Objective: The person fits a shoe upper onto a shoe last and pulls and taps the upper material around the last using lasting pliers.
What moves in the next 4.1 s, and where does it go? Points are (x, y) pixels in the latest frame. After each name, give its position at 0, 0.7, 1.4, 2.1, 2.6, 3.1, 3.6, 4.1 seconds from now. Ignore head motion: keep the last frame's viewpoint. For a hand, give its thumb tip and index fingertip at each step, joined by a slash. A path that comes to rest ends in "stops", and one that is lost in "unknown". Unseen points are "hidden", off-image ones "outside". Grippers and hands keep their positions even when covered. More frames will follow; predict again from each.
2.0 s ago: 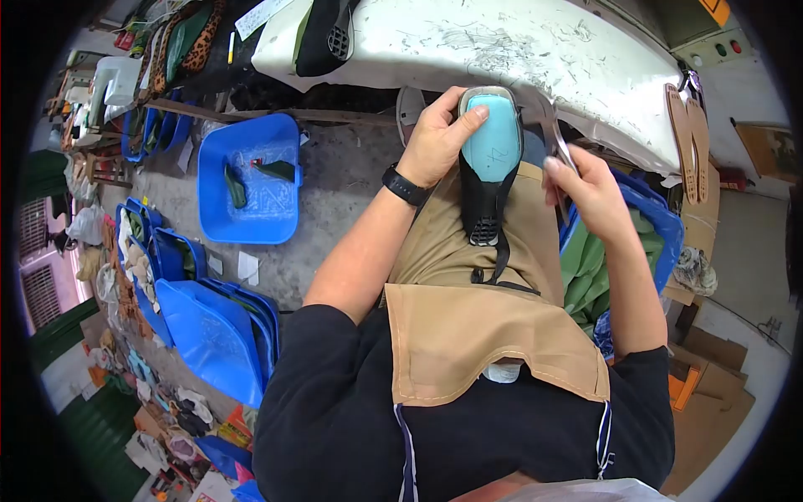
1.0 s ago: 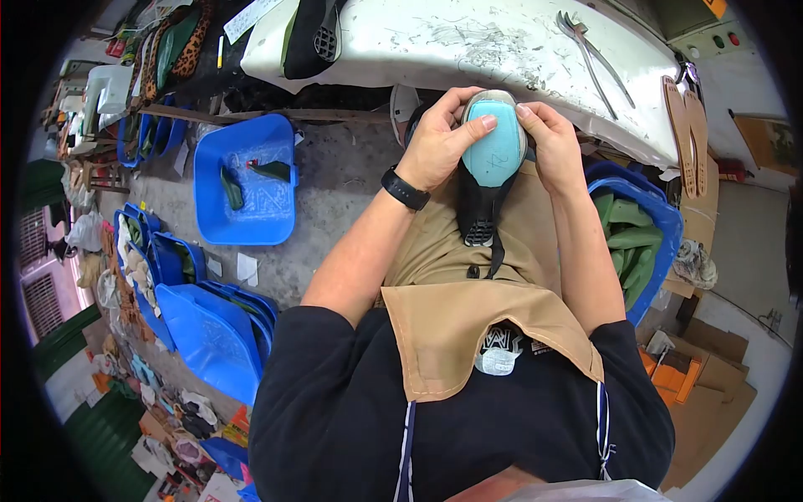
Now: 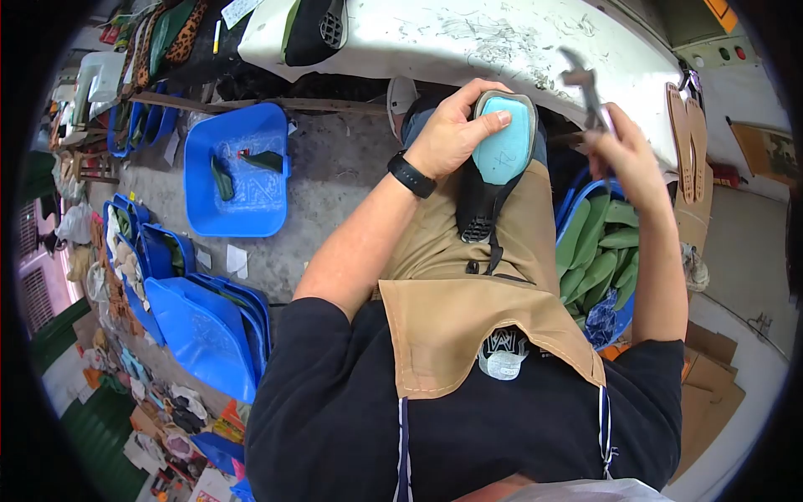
black shoe upper on a last with light blue insole: (493, 167) (494, 176) (503, 174) (504, 176) (505, 177) (508, 180) stops
metal lasting pliers: (595, 107) (554, 153) (563, 176) (565, 154) (519, 155) (528, 156) (573, 176) (562, 167)
left hand: (505, 122)/(507, 97) (514, 128)/(519, 111) (526, 132)/(533, 116) (508, 143)/(508, 122) (505, 180)/(501, 130) (513, 180)/(504, 127) (519, 147)/(516, 108) (512, 144)/(524, 110)
right hand: (588, 130)/(587, 128) (552, 181)/(563, 204) (559, 201)/(567, 221) (566, 176)/(572, 202) (533, 180)/(550, 194) (542, 177)/(555, 190) (581, 197)/(601, 208) (579, 183)/(600, 186)

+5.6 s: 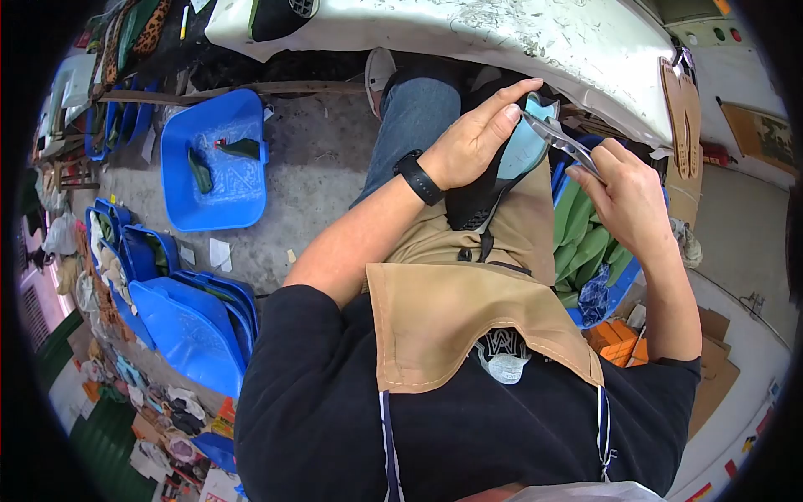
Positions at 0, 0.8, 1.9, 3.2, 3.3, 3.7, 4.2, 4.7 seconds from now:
black shoe upper on a last with light blue insole: (504, 163) (507, 169) (498, 170) (487, 171) (487, 171) (480, 170) (468, 168) (470, 166)
metal lasting pliers: (565, 143) (562, 153) (560, 154) (538, 166) (540, 166) (522, 164) (508, 161) (503, 156)
left hand: (515, 112)/(538, 85) (525, 108)/(548, 106) (525, 109)/(540, 109) (511, 105)/(519, 115) (510, 105)/(518, 115) (499, 100)/(505, 113) (482, 101)/(490, 112) (479, 94)/(485, 109)
right hand: (580, 172)/(603, 182) (577, 187)/(601, 200) (553, 186)/(569, 210) (526, 190)/(528, 215) (530, 190)/(528, 216) (511, 188)/(516, 211) (494, 189)/(499, 210) (495, 186)/(497, 209)

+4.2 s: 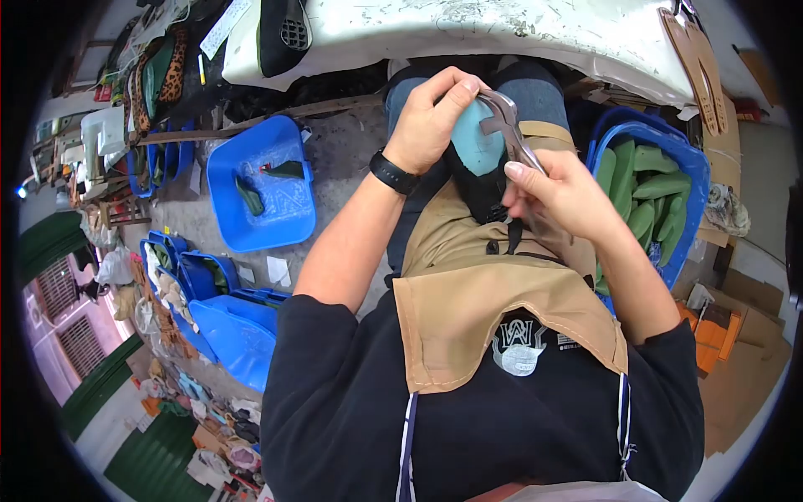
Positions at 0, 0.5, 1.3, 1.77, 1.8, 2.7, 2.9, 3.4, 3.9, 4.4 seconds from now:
black shoe upper on a last with light blue insole: (478, 157) (480, 156) (472, 156) (484, 137) (483, 121) outside outside outside outside outside
metal lasting pliers: (517, 144) (511, 140) (502, 159) (569, 152) (588, 147) (546, 23) (541, 22) outside outside outside
left hand: (477, 90)/(489, 100) (472, 84)/(483, 97) (465, 99)/(471, 108) (474, 58)/(483, 59) (467, 39)/(479, 39) outside outside (486, 4)/outside outside outside
right hand: (507, 173)/(518, 194) (506, 171)/(513, 194) (495, 179)/(498, 204) (563, 176)/(576, 193) (573, 172)/(583, 191) (549, 57)/(564, 76) (553, 55)/(573, 71) outside/(539, 37) outside/(549, 21) outside/(558, 13)

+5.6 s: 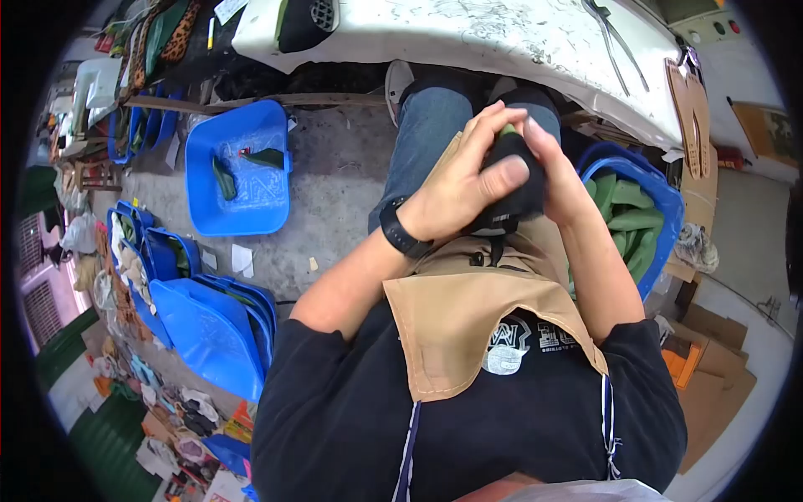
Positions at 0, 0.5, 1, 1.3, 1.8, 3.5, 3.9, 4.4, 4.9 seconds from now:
black shoe upper on a last with light blue insole: (508, 182) (524, 248) (503, 169) (482, 160) (471, 161) hidden (472, 160) stops
metal lasting pliers: (612, 40) (612, 40) (612, 40) (613, 35) (604, 32) (601, 33) (602, 33) (611, 45) (516, 146)
left hand: (526, 179)/(516, 111) (542, 291)/(557, 214) (523, 109)/(525, 104) (488, 79)/(499, 93) (464, 75)/(484, 94) unknown
right hand: (523, 128)/(491, 132) (515, 254)/(498, 204) (601, 44)/(614, 16) (619, 61)/(621, 44) (598, 48)/(616, 40) (586, 47)/(614, 34) (594, 46)/(617, 39) (609, 69)/(623, 73) (516, 163)/(519, 188)

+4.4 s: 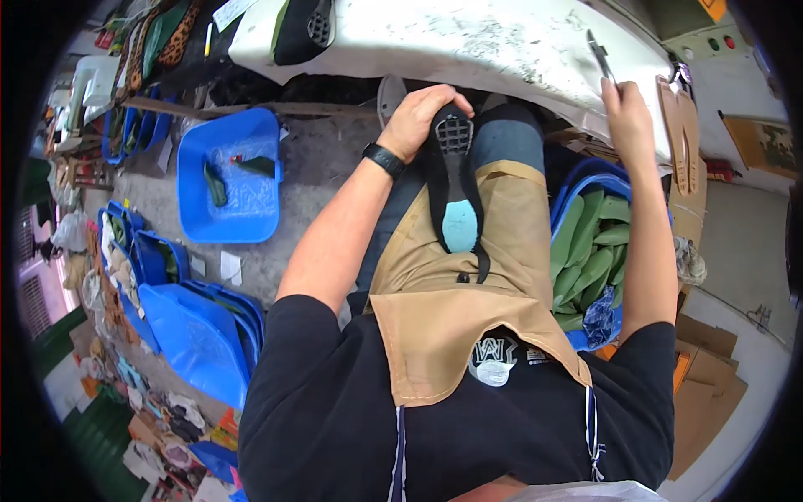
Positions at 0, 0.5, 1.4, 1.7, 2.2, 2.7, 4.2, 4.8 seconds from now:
black shoe upper on a last with light blue insole: (454, 178) (459, 178) (458, 180) (459, 182) (478, 186) (483, 185) (476, 129) (448, 176)
metal lasting pliers: (604, 65) (505, 168) (494, 162) (491, 167) (535, 144) (537, 124) (586, 157) (475, 184)
left hand: (448, 90)/(468, 111) (459, 84)/(478, 116) (463, 88)/(481, 118) (463, 91)/(482, 120) (488, 94)/(501, 124) (488, 101)/(504, 115) (493, 113)/(470, 61) (430, 152)/(438, 135)
right hand: (601, 89)/(614, 93) (505, 184)/(506, 209) (490, 179)/(490, 205) (486, 188)/(486, 213) (524, 168)/(523, 195) (534, 150)/(537, 179) (568, 173)/(567, 193) (479, 214)/(488, 227)

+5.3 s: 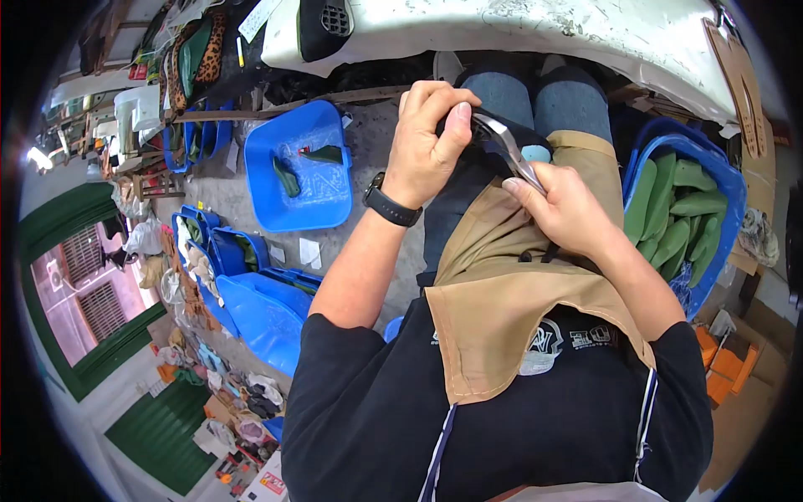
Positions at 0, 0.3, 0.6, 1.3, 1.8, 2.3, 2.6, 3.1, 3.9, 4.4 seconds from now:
black shoe upper on a last with light blue insole: (492, 136) (491, 136) (490, 116) (489, 118) (485, 115) (482, 113) (478, 116) (521, 90) (555, 78) (550, 83)
metal lasting pliers: (514, 156) (513, 158) (506, 139) (503, 137) (514, 100) (536, 88) (504, 117) (607, 59) outside (569, 17)
left hand: (471, 120)/(476, 111) (469, 120)/(470, 110) (453, 100)/(447, 91) (454, 106)/(448, 97) (440, 103)/(443, 98) (433, 98)/(437, 90) (428, 105)/(428, 95) (540, 107)/(508, 82) (569, 80)/(536, 65) (568, 81)/(539, 69)
right hand: (513, 188)/(526, 206) (511, 191)/(522, 212) (507, 174)/(525, 192) (525, 169)/(548, 182) (522, 117)/(519, 156) (525, 102)/(529, 140) (523, 125)/(525, 148) (610, 107)/(604, 113) (620, 38)/outside (606, 52)/(568, 8)

